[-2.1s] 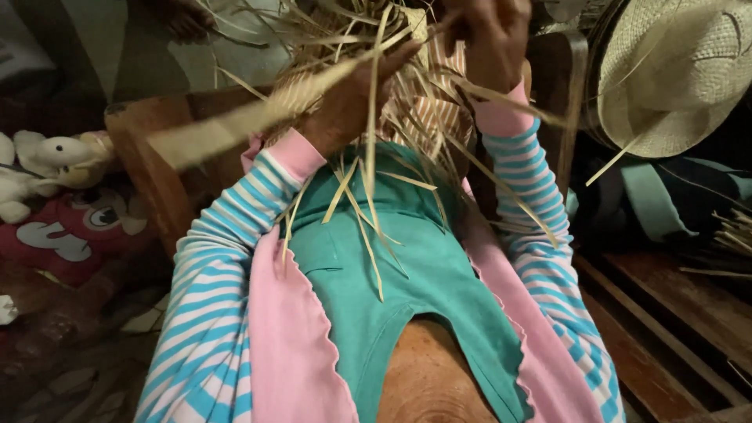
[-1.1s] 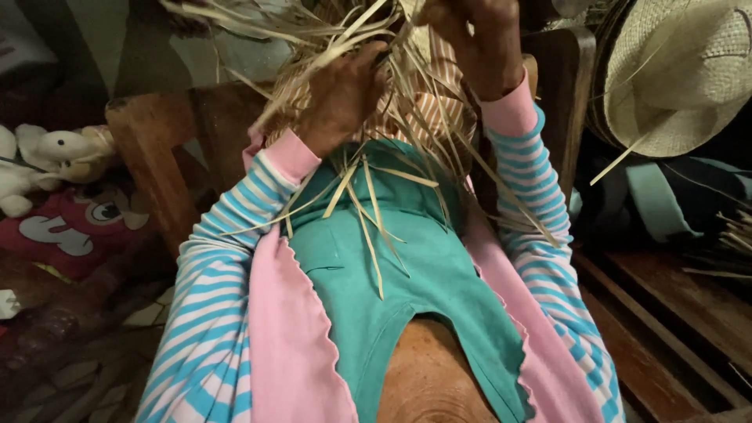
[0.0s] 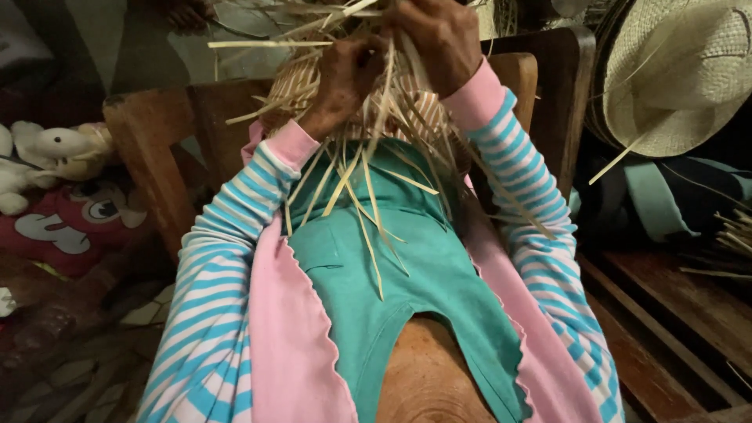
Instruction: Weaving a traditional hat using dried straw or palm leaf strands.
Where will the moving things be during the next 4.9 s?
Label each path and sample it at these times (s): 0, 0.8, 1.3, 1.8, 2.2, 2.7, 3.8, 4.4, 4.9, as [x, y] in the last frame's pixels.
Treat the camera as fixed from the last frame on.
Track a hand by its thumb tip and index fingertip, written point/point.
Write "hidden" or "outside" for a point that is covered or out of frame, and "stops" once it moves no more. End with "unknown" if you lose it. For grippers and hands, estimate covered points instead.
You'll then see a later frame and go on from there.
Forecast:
partly woven straw hat with loose strands: [394, 29] [395, 32] [410, 37] [414, 37] [412, 30] [413, 26] [412, 27] [411, 30] [412, 20]
left hand: [388, 47]/[390, 55] [395, 59]/[394, 55] [399, 54]/[397, 58] [405, 48]/[405, 54] [406, 49]/[406, 36] [405, 44]/[407, 50] [400, 43]/[399, 63] [408, 52]/[396, 67] [406, 37]/[399, 44]
right hand: [391, 14]/[390, 28] [387, 52]/[393, 53] [417, 100]/[405, 105] [435, 58]/[432, 30] [418, 46]/[421, 47] [420, 43]/[415, 45] [424, 43]/[426, 59] [407, 48]/outside [424, 49]/[418, 36]

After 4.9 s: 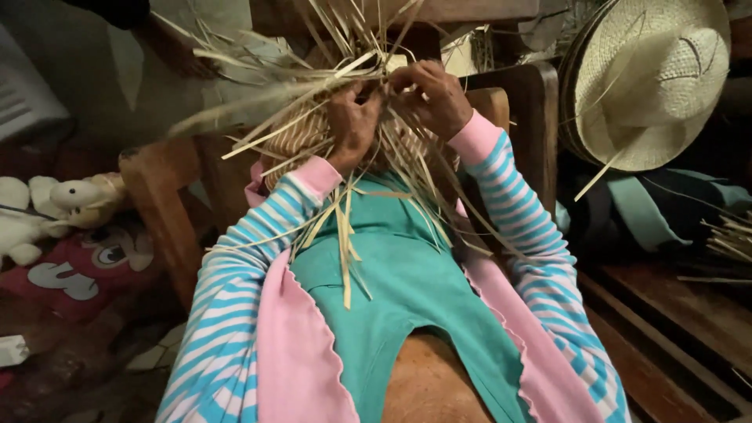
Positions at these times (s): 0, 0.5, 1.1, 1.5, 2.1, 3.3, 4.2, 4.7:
left hand: [384, 83]/[379, 88] [372, 113]/[390, 96] [353, 94]/[350, 83] [277, 253]/[306, 213] [393, 84]/[377, 96] [377, 93]/[373, 98] [369, 97]/[377, 96] [379, 94]/[382, 97]
right hand: [401, 91]/[394, 82] [386, 96]/[387, 94] [406, 102]/[403, 92] [404, 105]/[396, 96] [404, 111]/[400, 100] [395, 101]/[387, 92] [382, 89]/[379, 89] [397, 103]/[393, 103]

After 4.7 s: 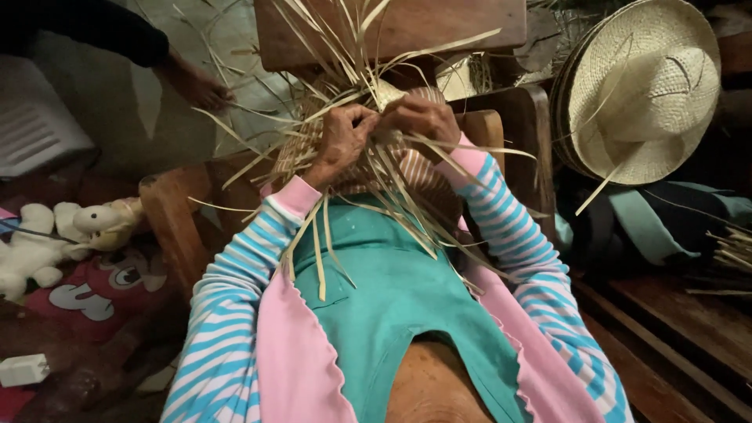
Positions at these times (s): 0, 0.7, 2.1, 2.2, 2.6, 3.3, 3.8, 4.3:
left hand: [375, 117]/[378, 120] [372, 116]/[379, 112] [372, 105]/[375, 97] [380, 110]/[372, 102] [382, 100]/[374, 114] [370, 118]/[376, 108] [375, 114]/[380, 108] [385, 102]/[374, 121]
right hand: [391, 125]/[388, 125] [382, 116]/[390, 115] [392, 114]/[400, 112] [412, 126]/[415, 122] [402, 102]/[401, 91] [376, 98]/[379, 99] [380, 110]/[388, 106] [390, 111]/[387, 112]

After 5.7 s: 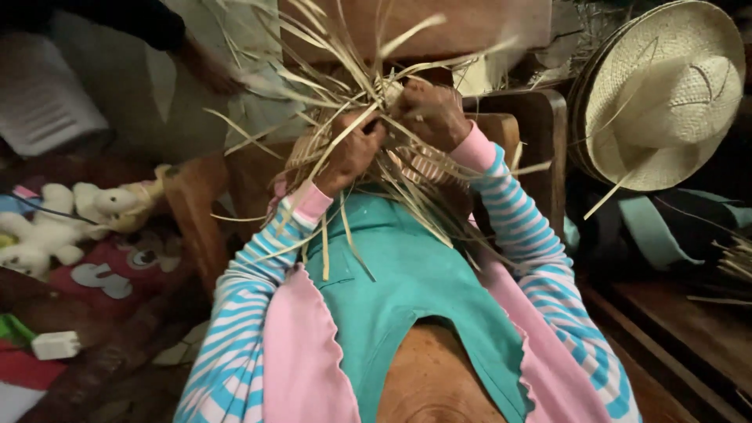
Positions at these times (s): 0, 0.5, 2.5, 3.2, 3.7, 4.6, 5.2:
partly woven straw hat with loose strands: [385, 94] [399, 90] outside outside outside outside outside
left hand: [380, 124]/[382, 121] [388, 108]/[384, 120] outside [184, 39]/[162, 37] outside outside outside
right hand: [393, 119]/[394, 121] [414, 122]/[413, 121] outside [381, 2]/[385, 2] [388, 7]/[398, 14] [359, 72]/[359, 73] outside

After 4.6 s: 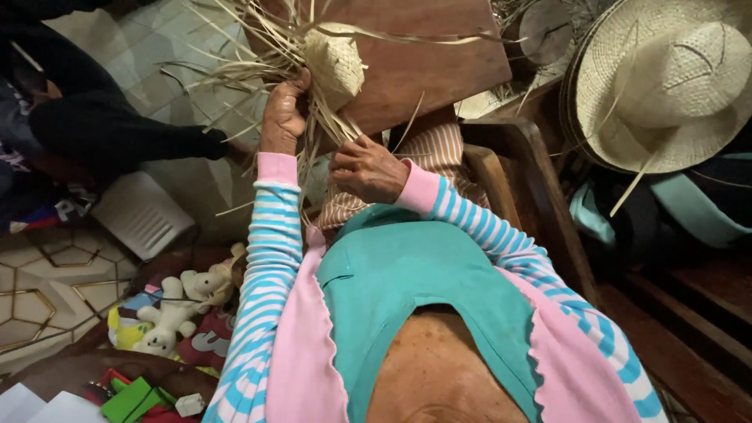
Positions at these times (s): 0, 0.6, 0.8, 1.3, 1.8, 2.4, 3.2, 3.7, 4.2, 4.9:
partly woven straw hat with loose strands: [329, 68] [362, 69] [350, 67] [338, 66] [339, 58] [334, 64] [352, 79] stops
left hand: [309, 68]/[317, 73] [361, 76]/[356, 77] [355, 83]/[345, 98] [355, 87]/[330, 81] [339, 91]/[337, 80] [339, 67]/[326, 60] [344, 91]/[342, 86] [341, 98]/[340, 108] [344, 102]/[345, 101] [346, 97]/[329, 98]
right hand: [331, 181]/[331, 180] [368, 97]/[360, 91] [358, 93]/[351, 88] [338, 92]/[331, 86] [333, 72]/[326, 67] [341, 80]/[349, 79] [367, 95]/[363, 87] [365, 101]/[356, 94] [345, 94]/[347, 91] [348, 101]/[349, 102]

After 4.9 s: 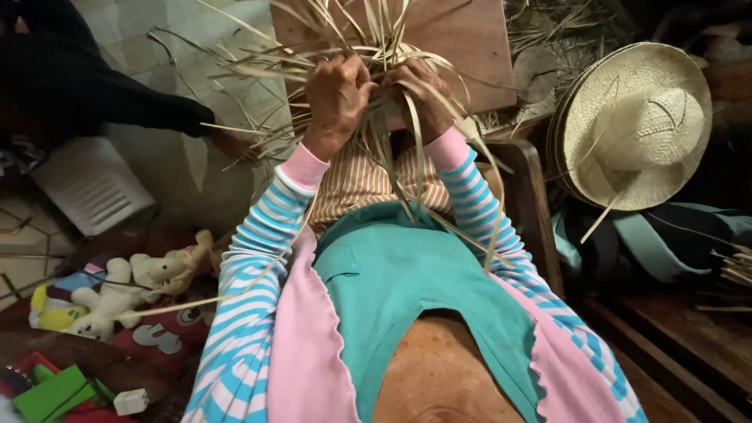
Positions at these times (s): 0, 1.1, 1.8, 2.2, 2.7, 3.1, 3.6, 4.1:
left hand: [376, 84]/[361, 80] [389, 88]/[390, 89] [390, 86]/[393, 85] [396, 85]/[393, 93] [396, 84]/[396, 84] [384, 79]/[367, 102] [373, 85]/[368, 71] [384, 90]/[378, 82]
right hand: [384, 84]/[386, 85] [384, 78]/[395, 78] [390, 88]/[393, 90] [394, 81]/[398, 89] [410, 73]/[406, 67] [397, 112]/[399, 118] [408, 81]/[381, 68] [391, 85]/[382, 74]

